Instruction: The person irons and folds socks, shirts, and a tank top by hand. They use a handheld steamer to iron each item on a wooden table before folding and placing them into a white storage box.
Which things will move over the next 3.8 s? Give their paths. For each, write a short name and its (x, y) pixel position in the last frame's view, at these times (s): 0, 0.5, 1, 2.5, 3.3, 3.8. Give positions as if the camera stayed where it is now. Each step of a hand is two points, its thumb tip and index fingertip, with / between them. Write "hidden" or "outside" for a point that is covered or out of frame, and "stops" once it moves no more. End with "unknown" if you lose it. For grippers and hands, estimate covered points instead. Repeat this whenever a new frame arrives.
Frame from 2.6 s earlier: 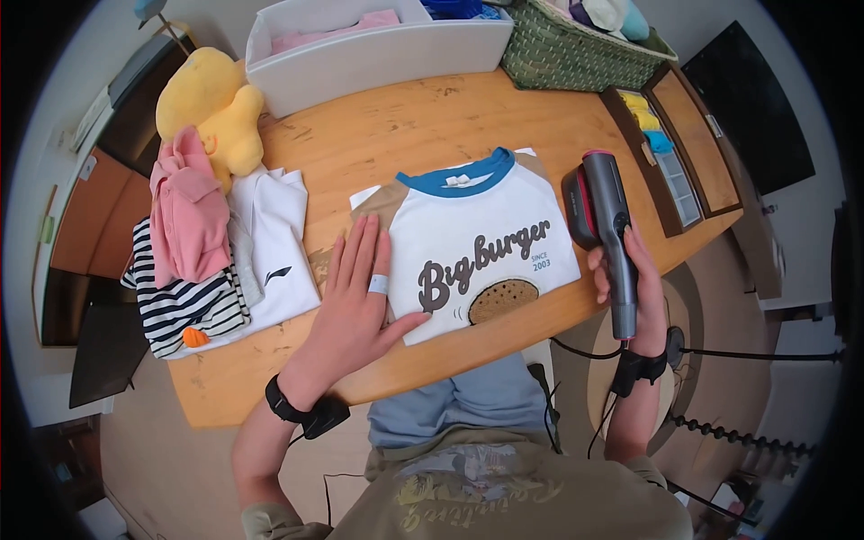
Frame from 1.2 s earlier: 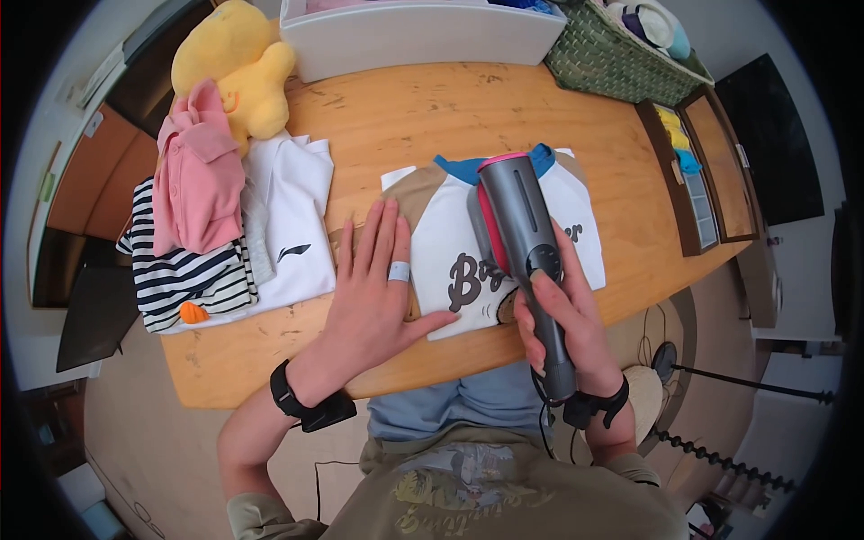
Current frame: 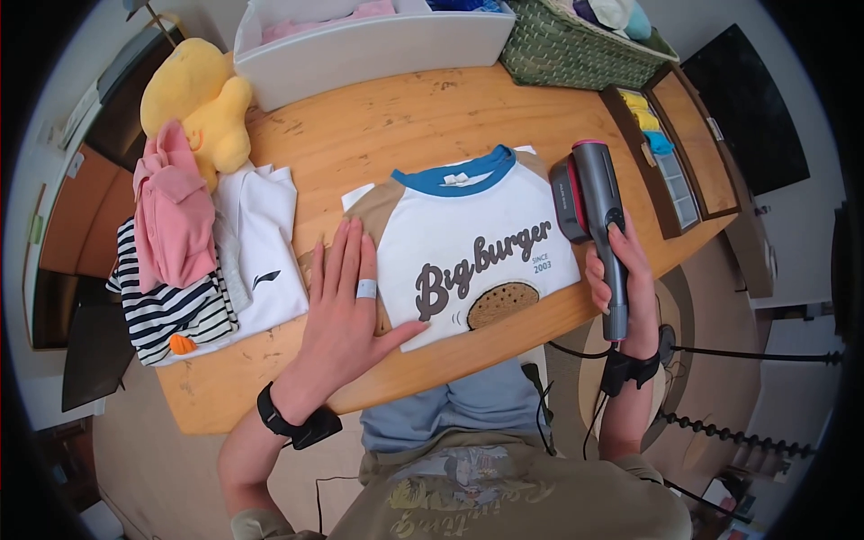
gray and pink handheld steamer: (601, 216) (599, 220) (457, 240) (592, 220) (584, 275) (589, 254)
left hand: (416, 324)/(368, 231) (415, 329)/(435, 277) stops
right hand: (617, 225)/(604, 201) (613, 243)/(606, 198) (473, 271)/(469, 209) (612, 234)/(599, 206) (601, 306)/(597, 255) (606, 274)/(598, 236)

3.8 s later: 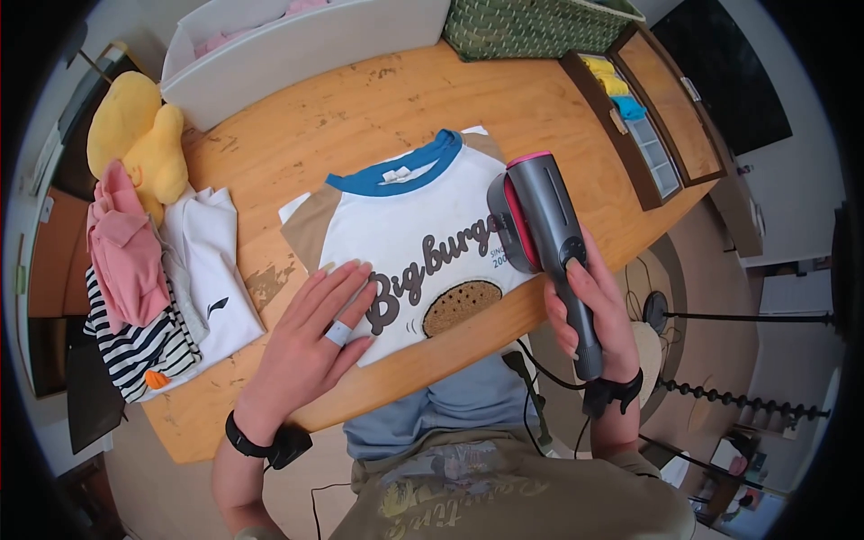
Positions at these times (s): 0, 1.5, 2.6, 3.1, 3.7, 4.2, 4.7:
gray and pink handheld steamer: (555, 240) (576, 143) (569, 147) stops
white Big Burger T-shirt with blue collar: (410, 248) (410, 248) (410, 248) (418, 249) (421, 254) (429, 305) (424, 303)
right hand: (573, 264)/(564, 219) (593, 137)/(577, 136) (526, 248)/(534, 211) (538, 285)/(520, 246) (528, 284)/(523, 260) (520, 342)/(506, 303) (553, 311)/(511, 291)

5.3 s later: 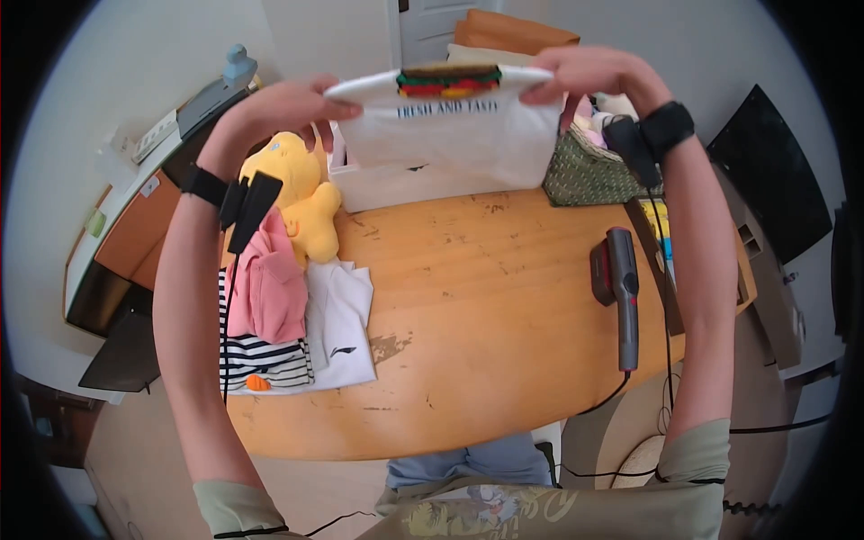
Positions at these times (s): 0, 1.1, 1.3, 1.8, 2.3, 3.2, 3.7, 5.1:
white Big Burger T-shirt with blue collar: (445, 128) (399, 123) (399, 107) (403, 144) (406, 148) (414, 147) (406, 148) (408, 139)
pink shirt: (269, 286) (269, 286) (269, 286) (269, 286) (269, 286) (269, 286) (269, 286) (291, 211)
left hand: (363, 112)/(346, 119) (334, 111)/(333, 108) (337, 95)/(328, 98) (338, 162)/(348, 158) (357, 164)/(366, 163) (362, 163)/(374, 164) (378, 153)/(378, 148) (272, 140)/(280, 124)
right hand: (522, 104)/(520, 104) (440, 97)/(435, 98) (442, 73)/(439, 75) (459, 150)/(449, 145) (445, 141)/(442, 141) (441, 114)/(435, 103) (428, 135)/(428, 133) (453, 261)/(443, 257)

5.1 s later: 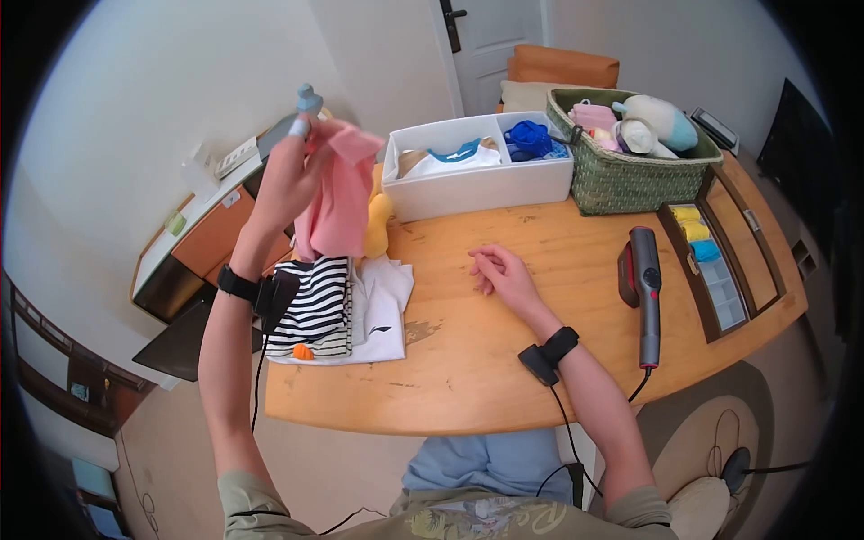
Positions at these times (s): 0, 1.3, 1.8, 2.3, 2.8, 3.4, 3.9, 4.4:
pink shirt: (337, 193) (472, 281) (447, 291) (474, 291) (487, 290) (486, 290) (498, 292) (478, 288)
left hand: (326, 146)/(332, 136) (453, 257)/(448, 224) (456, 256)/(458, 227) (454, 261)/(460, 236) (459, 232)/(483, 218) (462, 271)/(491, 221) (485, 238)/(490, 206) (445, 217)/(451, 195)
right hand: (478, 257)/(472, 254) (553, 218)/(552, 204) (485, 290)/(490, 264) (558, 243)/(560, 230) (559, 237)/(567, 231) (565, 224)/(572, 213) (561, 241)/(560, 212) (542, 269)/(545, 230)

